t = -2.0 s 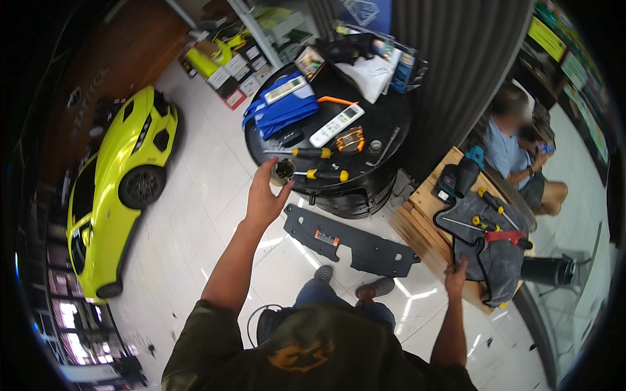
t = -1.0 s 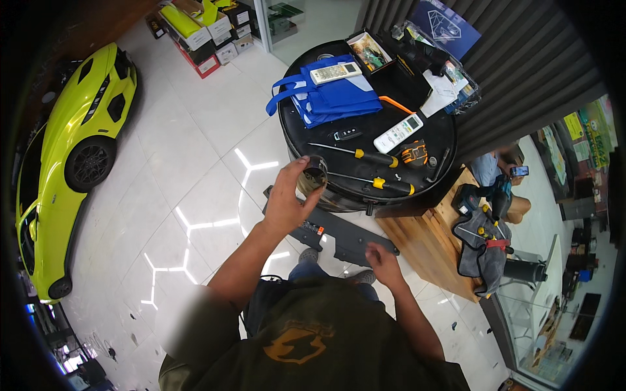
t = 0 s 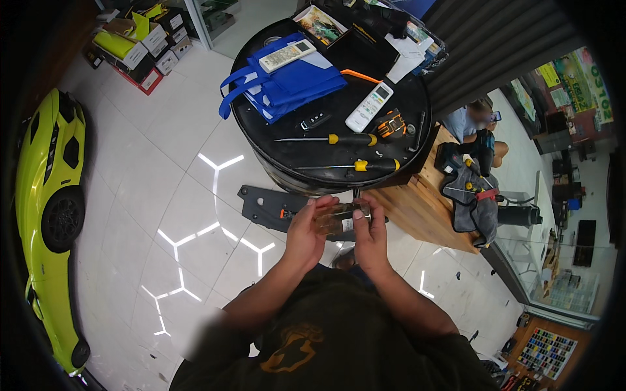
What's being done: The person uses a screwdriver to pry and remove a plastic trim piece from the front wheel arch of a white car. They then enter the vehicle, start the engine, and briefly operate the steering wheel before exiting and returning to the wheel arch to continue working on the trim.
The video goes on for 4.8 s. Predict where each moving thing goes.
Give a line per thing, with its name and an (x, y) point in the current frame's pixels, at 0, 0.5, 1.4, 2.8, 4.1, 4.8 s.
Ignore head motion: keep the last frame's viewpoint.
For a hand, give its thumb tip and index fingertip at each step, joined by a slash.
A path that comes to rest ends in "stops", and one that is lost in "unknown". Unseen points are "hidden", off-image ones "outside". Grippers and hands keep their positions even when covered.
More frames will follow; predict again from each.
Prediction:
small clear glass jar: (341, 218) (352, 218) (366, 220) (380, 234) (404, 244) (417, 260)
bunch of black plastic clips: (351, 225) (350, 218) (353, 223) (336, 227) hidden hidden
left hand: (308, 201)/(330, 199) (319, 200)/(353, 192) (341, 195)/(367, 196) (329, 207)/(352, 204) (406, 247)/(408, 228) (420, 264)/(417, 245)
right hand: (357, 212)/(363, 197) (372, 211)/(357, 202) (382, 230)/(394, 200) (397, 240)/(406, 219) (430, 238)/(430, 230) (470, 188)/(469, 183)

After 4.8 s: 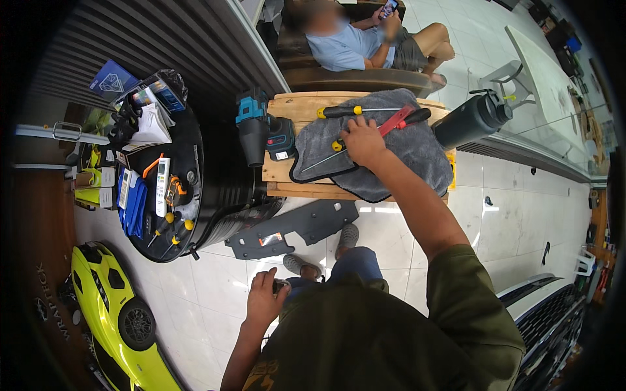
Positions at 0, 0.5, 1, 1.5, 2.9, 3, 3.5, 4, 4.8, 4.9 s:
yellow and black screwdriver: (337, 146) (391, 87) (368, 118) (374, 119) hidden hidden hidden hidden hidden hidden
left hand: (288, 289)/(274, 270) (291, 291)/(278, 272) (291, 287)/(278, 269) (290, 296)/(277, 279) (162, 245)/(144, 228) (163, 246)/(141, 227) (280, 349)/(284, 346) (335, 389)/(341, 382) (493, 317)/(496, 307) (505, 297)/(505, 289)
right hand: (350, 141)/(347, 135) (414, 72)/(420, 66) (385, 104)/(392, 104) (356, 116)/(357, 107) (318, 314)/(325, 306) (324, 311)/(334, 306) (309, 363)/(312, 360) (302, 378)/(304, 379) (467, 344)/(467, 341) (482, 329)/(482, 327)

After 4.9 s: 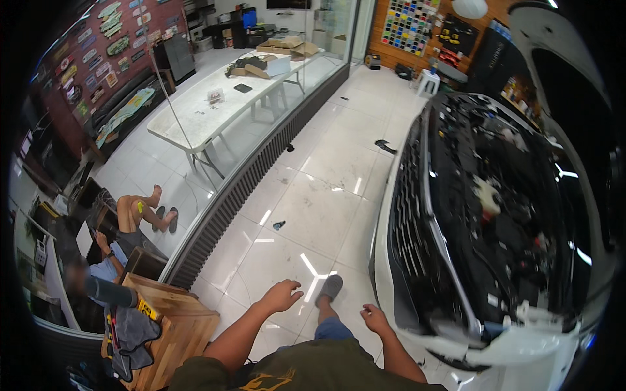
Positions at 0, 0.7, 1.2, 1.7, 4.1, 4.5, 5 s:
left hand: (299, 295)/(296, 287) (241, 201)/(239, 202) (336, 90)/(334, 93) (363, 87)/(361, 89) (500, 125)/(498, 126) (519, 141)/(517, 143) (521, 130)/(519, 131)
right hand: (363, 312)/(365, 306) (352, 139)/(352, 138) (381, 111)/(381, 114) (421, 107)/(422, 110) (527, 168)/(527, 170) (541, 169)/(542, 171) (542, 140)/(541, 140)

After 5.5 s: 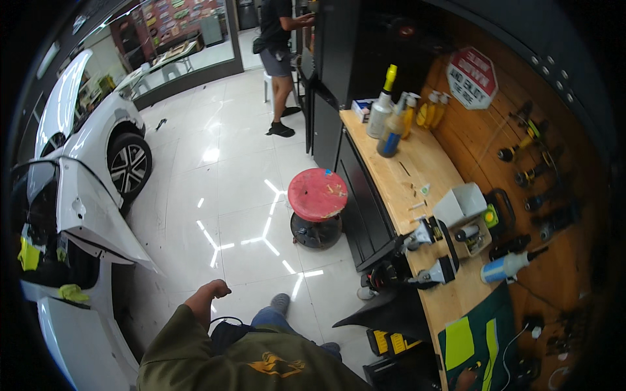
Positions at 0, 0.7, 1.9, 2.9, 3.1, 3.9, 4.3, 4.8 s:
yellow and black screwdriver: (474, 368) hidden (206, 107) (178, 78) (161, 79) (116, 84) (94, 96) (71, 122)
left hand: (229, 293)/(223, 296) (201, 242)/(200, 245) (156, 123)/(156, 128) (140, 98)/(141, 101) (136, 98)/(136, 102) (111, 111)/(111, 114) (97, 122)/(98, 124) (78, 138)/(79, 140)
right hand: (471, 365)/(471, 370) (326, 294)/(325, 302) (211, 111)/(215, 112) (179, 79)/(182, 79) (175, 81)/(178, 81) (117, 81)/(118, 81) (94, 91)/(94, 92) (70, 120)/(70, 122)

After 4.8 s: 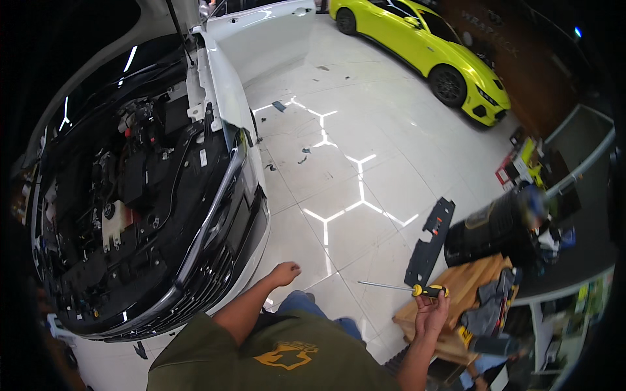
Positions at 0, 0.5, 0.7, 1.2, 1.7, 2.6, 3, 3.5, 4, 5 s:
yellow and black screwdriver: (419, 290) (388, 151) (356, 112) (286, 108) (262, 156) (253, 178) (252, 178) (254, 178) (263, 175) (257, 162)
left hand: (298, 272)/(296, 269) (294, 187)/(290, 190) (282, 181)/(280, 184) (278, 143)/(278, 144) (262, 177)/(261, 176) (257, 197)/(254, 199) (257, 195)/(254, 200) (258, 195)/(255, 199) (265, 188)/(262, 192) (262, 200)/(261, 209)
right hand: (444, 292)/(445, 285) (403, 144)/(400, 145) (365, 104)/(363, 104) (288, 98)/(286, 98) (260, 142)/(259, 145) (252, 166)/(249, 170) (250, 166)/(247, 171) (250, 165)/(250, 170) (265, 162)/(262, 167) (258, 156)/(255, 161)

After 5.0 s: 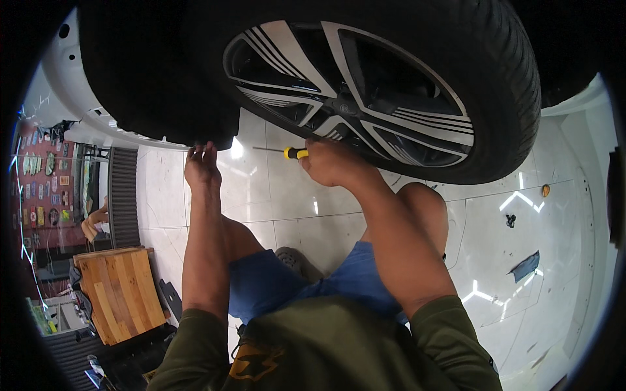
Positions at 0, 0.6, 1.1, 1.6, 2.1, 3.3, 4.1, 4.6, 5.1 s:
yellow and black screwdriver: (291, 153) (262, 139) (258, 144) (258, 144) (257, 142) (263, 143) (264, 148) (276, 196) (284, 224)
left hand: (199, 148)/(195, 143) (209, 141)/(213, 135) (202, 142)/(204, 136) (207, 137)/(208, 136) (204, 139)/(205, 134) (218, 135)/(221, 133) (226, 138)/(228, 131) (294, 194)/(299, 190) (307, 200)/(311, 198)
right hand: (308, 160)/(314, 150) (281, 145)/(284, 132) (277, 148)/(279, 139) (273, 139)/(277, 138) (276, 141)/(285, 139) (285, 144)/(288, 129) (284, 153)/(281, 137) (214, 137)/(217, 134) (215, 135)/(217, 133)

